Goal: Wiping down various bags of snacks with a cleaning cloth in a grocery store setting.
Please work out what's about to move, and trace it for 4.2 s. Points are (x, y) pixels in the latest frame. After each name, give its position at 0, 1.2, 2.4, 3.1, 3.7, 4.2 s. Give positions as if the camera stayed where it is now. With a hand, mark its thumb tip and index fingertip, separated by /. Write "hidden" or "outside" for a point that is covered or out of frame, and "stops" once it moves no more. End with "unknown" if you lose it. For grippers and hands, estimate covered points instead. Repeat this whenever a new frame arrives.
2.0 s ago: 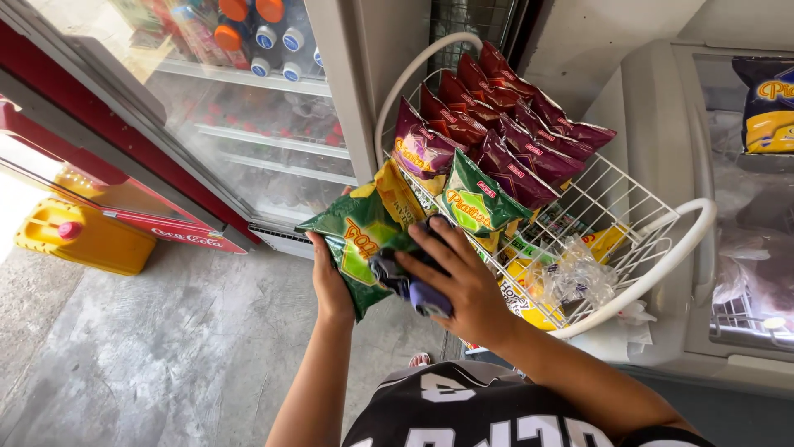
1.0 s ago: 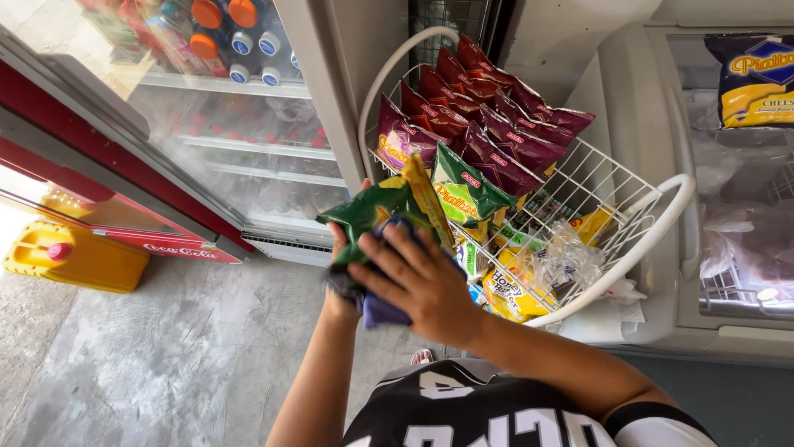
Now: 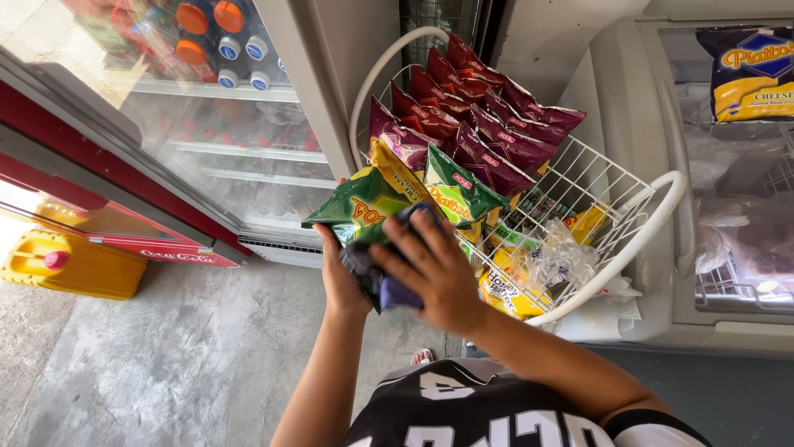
green Piattos chip bag: (376, 221) (397, 249) (396, 231) (384, 226) (388, 228) (378, 238)
dark and purple cleaning cloth: (391, 261) (485, 269) (371, 282) (400, 246) (407, 210) (408, 213)
left hand: (301, 213)/(366, 188) (380, 291)/(379, 252) (400, 267)/(375, 235) (403, 275)/(359, 227) (413, 280)/(377, 241) (403, 284)/(370, 248)
right hand: (387, 279)/(368, 247) (448, 280)/(441, 245) (369, 306)/(345, 271) (399, 262)/(382, 225) (403, 231)/(392, 184) (404, 230)/(393, 186)

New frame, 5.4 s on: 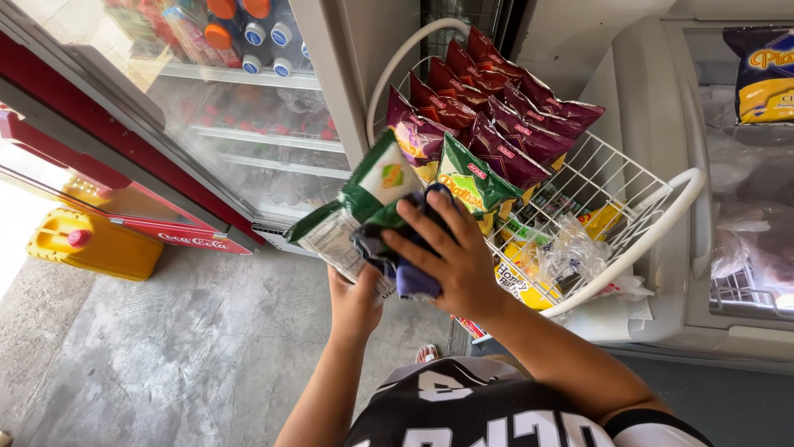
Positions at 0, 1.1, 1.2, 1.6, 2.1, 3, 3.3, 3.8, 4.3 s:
green Piattos chip bag: (366, 217) (385, 265) (389, 263) (385, 251) (381, 248) (361, 236) (360, 250) (357, 258) (349, 245)
dark and purple cleaning cloth: (402, 251) (483, 205) (470, 219) (367, 281) (379, 284) (387, 259) (372, 232) (379, 233) (443, 242)
left hand: (379, 263)/(354, 238) (418, 279)/(393, 261) (415, 272)/(401, 254) (415, 257)/(400, 236) (404, 264)/(387, 239) (353, 258)/(341, 244) (378, 264)/(356, 247) (376, 273)/(352, 254) (341, 262)/(322, 243)
right hand: (397, 276)/(380, 233) (470, 202)/(466, 198) (452, 207)/(456, 160) (368, 302)/(341, 268) (386, 306)/(356, 280) (385, 283)/(368, 242) (375, 251)/(357, 208) (376, 249)/(359, 206) (442, 211)/(430, 216)

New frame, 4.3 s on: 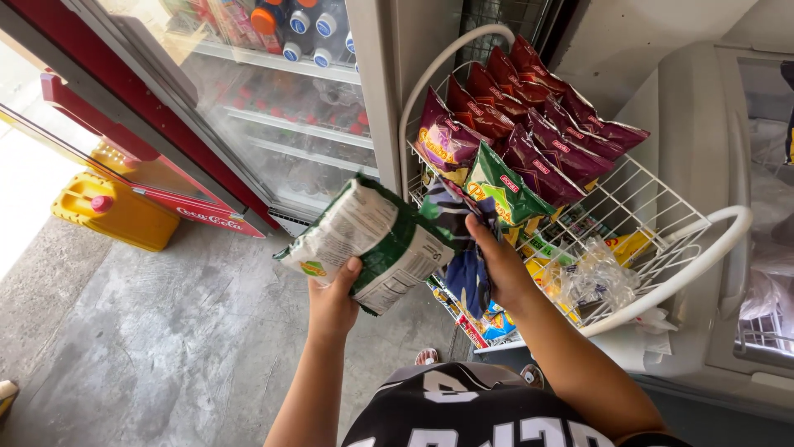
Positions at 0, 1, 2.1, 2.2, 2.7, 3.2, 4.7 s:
green Piattos chip bag: (368, 243) (393, 257) (391, 253) (394, 252) (386, 253) stops
dark and purple cleaning cloth: (464, 248) (411, 241) (411, 239) (417, 229) (415, 249) (383, 290) (413, 270)
left hand: (359, 259)/(342, 239) (336, 263)/(370, 246) (333, 253)/(372, 237) (338, 252)/(377, 236) (329, 247)/(376, 232) (338, 246)/(390, 239) (328, 249)/(378, 235)
right hand: (465, 217)/(452, 221) (419, 257)/(394, 221) (411, 263)/(390, 230) (413, 256)/(398, 220) (414, 275)/(394, 238) (384, 322)/(357, 291) (413, 310)/(395, 256)

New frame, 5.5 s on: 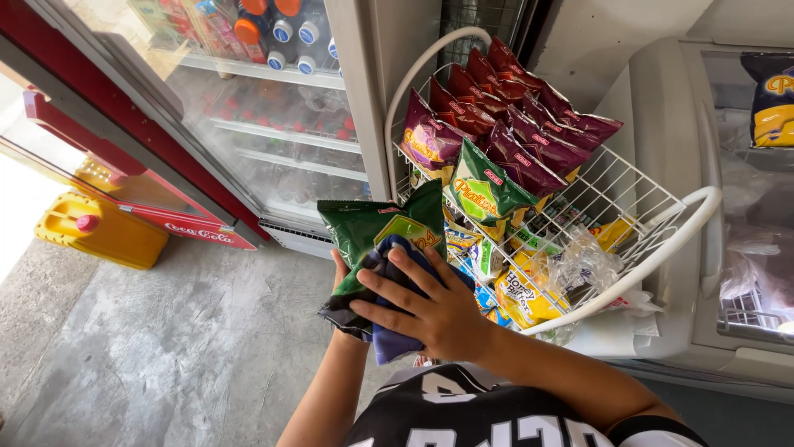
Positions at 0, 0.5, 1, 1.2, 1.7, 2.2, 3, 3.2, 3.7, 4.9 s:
green Piattos chip bag: (386, 248) (389, 250) (404, 255) (408, 256) (413, 240) (401, 231) (395, 226) (402, 241) (394, 229) (393, 250)
dark and purple cleaning cloth: (378, 302) (460, 225) (480, 250) (484, 249) (392, 275) (405, 246) (393, 272) (435, 209) (430, 232) (423, 228)
left hand: (327, 256)/(369, 237) (329, 264)/(362, 242) (410, 306)/(376, 239) (415, 291)/(391, 254) (420, 281)/(394, 252) (415, 269)/(392, 247) (407, 269)/(381, 240) (423, 276)/(389, 243) (415, 267)/(387, 233) (361, 249)/(388, 206)
right hand: (387, 317)/(346, 303) (457, 216)/(447, 210) (442, 258)/(444, 227) (447, 262)/(451, 229) (409, 283)/(374, 271) (401, 271)/(380, 238) (397, 293)/(374, 268) (441, 226)/(424, 194) (435, 253)/(418, 221) (413, 260)/(408, 209)

